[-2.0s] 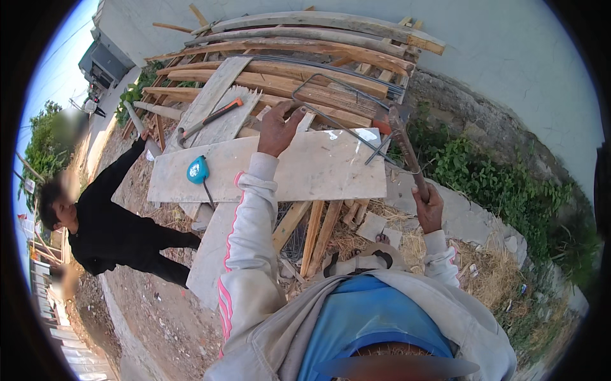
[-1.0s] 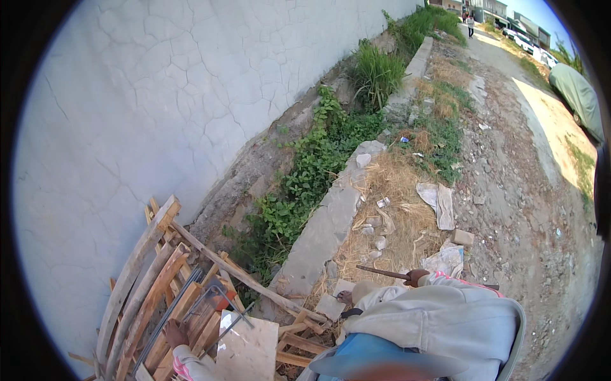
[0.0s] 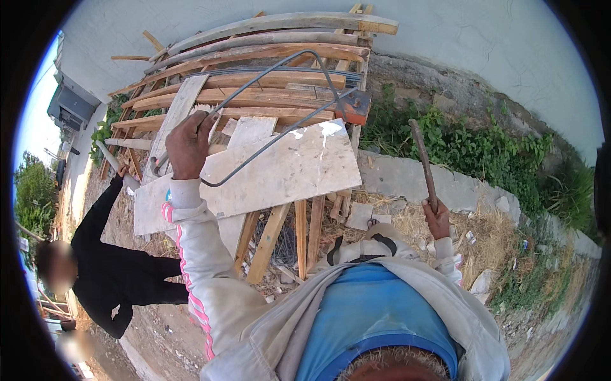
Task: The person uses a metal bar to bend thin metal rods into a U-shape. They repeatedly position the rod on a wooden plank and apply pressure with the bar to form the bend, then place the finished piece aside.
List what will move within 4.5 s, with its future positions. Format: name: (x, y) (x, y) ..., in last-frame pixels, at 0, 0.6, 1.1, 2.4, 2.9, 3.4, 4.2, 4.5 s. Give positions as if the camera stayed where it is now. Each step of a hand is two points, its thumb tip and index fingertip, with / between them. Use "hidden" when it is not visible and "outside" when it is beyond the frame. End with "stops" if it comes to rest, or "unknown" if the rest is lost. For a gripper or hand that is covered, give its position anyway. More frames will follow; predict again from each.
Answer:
bent rectangular steel rod loop: (277, 114) (310, 124) (312, 84) (313, 101) (309, 103) (306, 99) (306, 109) (310, 106)
rusty metal bending bar: (427, 173) (368, 73) (377, 42) (354, 80) (355, 73) (354, 72) (357, 78) (357, 79)
left hand: (212, 118)/(207, 121) (258, 139)/(252, 154) (267, 95)/(252, 102) (266, 116)/(261, 112) (262, 110)/(245, 110) (260, 101)/(239, 99) (266, 123)/(241, 118) (266, 121)/(245, 113)
right hand: (424, 201)/(425, 203) (374, 99)/(369, 99) (380, 69)/(380, 67) (370, 105)/(373, 108) (370, 104)/(371, 107) (372, 104)/(371, 105) (376, 103)/(377, 104) (375, 106)/(376, 106)

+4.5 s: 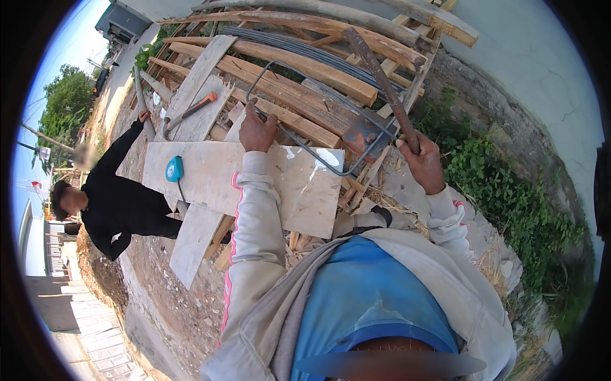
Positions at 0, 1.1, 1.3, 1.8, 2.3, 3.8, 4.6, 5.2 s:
bent rectangular steel rod loop: (323, 116) (323, 119) (328, 119) (329, 120) (335, 120) (327, 122) (326, 119) (335, 107)
rusty metal bending bar: (391, 98) (388, 112) (392, 112) (395, 113) (455, 163) (459, 142) (468, 146) (469, 197)
left hand: (272, 117)/(253, 101) (267, 85)/(265, 84) (272, 81)/(270, 80) (277, 79)/(274, 74) (276, 78)/(274, 75) (273, 80)/(271, 76) (271, 79)/(271, 75) (279, 71)/(277, 68)
right hand: (399, 143)/(402, 140) (397, 154)/(401, 148) (397, 156)/(401, 152) (398, 157)/(406, 153) (465, 191)/(473, 191) (468, 143)/(473, 139) (515, 154)/(518, 148) (498, 248)/(505, 247)

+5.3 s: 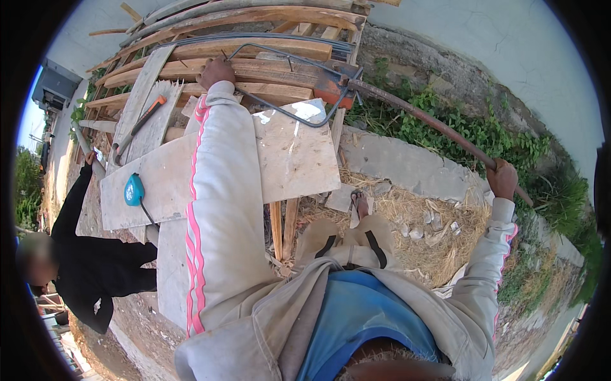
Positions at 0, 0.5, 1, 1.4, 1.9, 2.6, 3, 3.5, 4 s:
bent rectangular steel rod loop: (288, 84) (294, 75) (297, 76) (298, 74) (297, 73) (281, 77) (279, 83) stops
rusty metal bending bar: (445, 130) (429, 155) (444, 150) (432, 150) (433, 149) (406, 185) (410, 222) (358, 262) (332, 276)
left hand: (226, 61)/(223, 61) (232, 58)/(229, 59) (233, 59)/(232, 59) (232, 58)/(231, 58) (234, 58)/(232, 57) (269, 42)/(259, 34) (428, 271)/(424, 258) (365, 288)/(364, 280) (337, 293)/(330, 266)
right hand: (487, 165)/(493, 164) (458, 225)/(468, 234) (488, 219)/(496, 239) (470, 220)/(474, 238) (473, 223)/(478, 241) (427, 275)/(432, 288) (434, 295)/(423, 299) (363, 319)/(351, 323) (325, 317)/(321, 323)

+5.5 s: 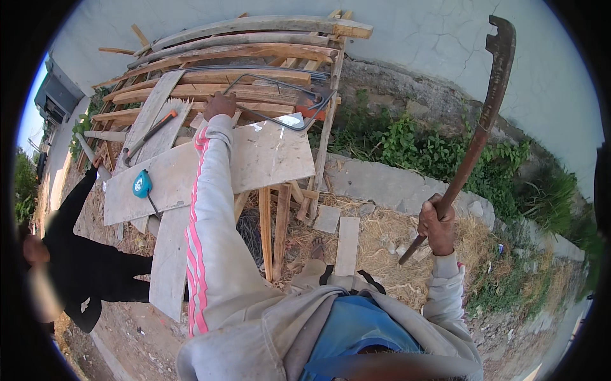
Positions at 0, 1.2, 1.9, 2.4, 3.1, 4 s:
bent rectangular steel rod loop: (274, 100) (264, 73) (268, 145) (276, 141) (275, 145) (279, 142)
rusty metal bending bar: (475, 148) (363, 89) (333, 81) (320, 78) (318, 77) (335, 83)
left hand: (234, 95)/(221, 96) (202, 50)/(199, 47) (208, 176)/(211, 162) (228, 186)/(230, 165) (229, 179)/(222, 178) (231, 169)/(226, 169)
right hand: (423, 207)/(425, 214) (347, 86)/(351, 95) (332, 97)/(331, 100) (332, 101)/(332, 103) stops

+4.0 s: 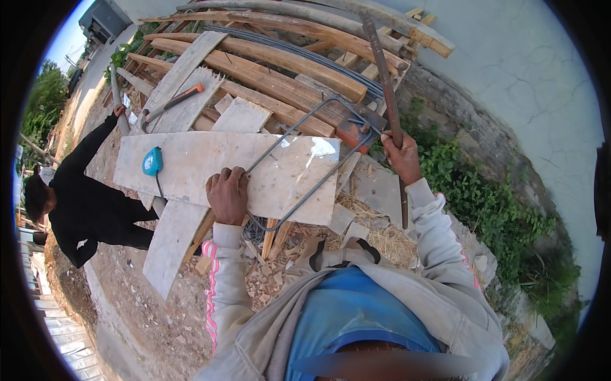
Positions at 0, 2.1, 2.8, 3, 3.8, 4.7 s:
bent rectangular steel rod loop: (307, 160) (285, 153) (282, 153) (280, 151) (290, 150) (289, 152)
rusty metal bending bar: (392, 110) (442, 127) (435, 144) (424, 150) (439, 147) (437, 127)
left hand: (246, 176)/(241, 174) (231, 174)/(223, 175) (231, 175)/(224, 176) (231, 172)/(223, 173) (234, 168)/(225, 172) (233, 166)/(224, 170)
right hand: (382, 135)/(382, 135) (447, 133)/(452, 127) (444, 153)/(447, 150) (430, 159)/(433, 156) (449, 157)/(457, 150) (443, 132)/(452, 126)

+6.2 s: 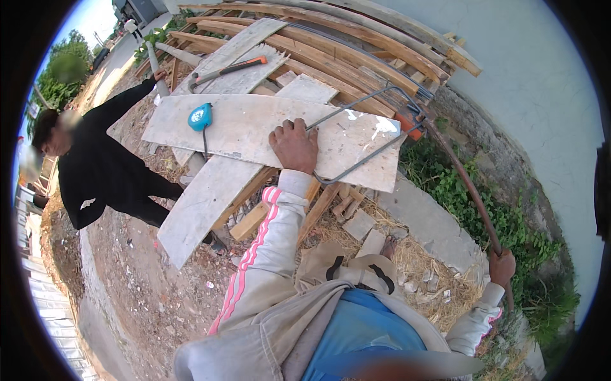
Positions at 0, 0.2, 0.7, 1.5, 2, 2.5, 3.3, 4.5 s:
rusty metal bending bar: (479, 205) (474, 187) (472, 186) (473, 205) (474, 207) (444, 251) (419, 258) (374, 262)
left hand: (313, 130)/(301, 126) (316, 129)/(308, 124) (313, 127)/(307, 123) (319, 123)/(315, 117) (324, 122)/(320, 117) (325, 124)/(322, 118) stops
right hand: (493, 247)/(498, 251) (496, 239)/(501, 244) (503, 250)/(501, 258) (487, 285)/(485, 298) (482, 288)/(481, 302) (432, 321)/(427, 331) (401, 327)/(391, 338) (349, 320)/(342, 324)

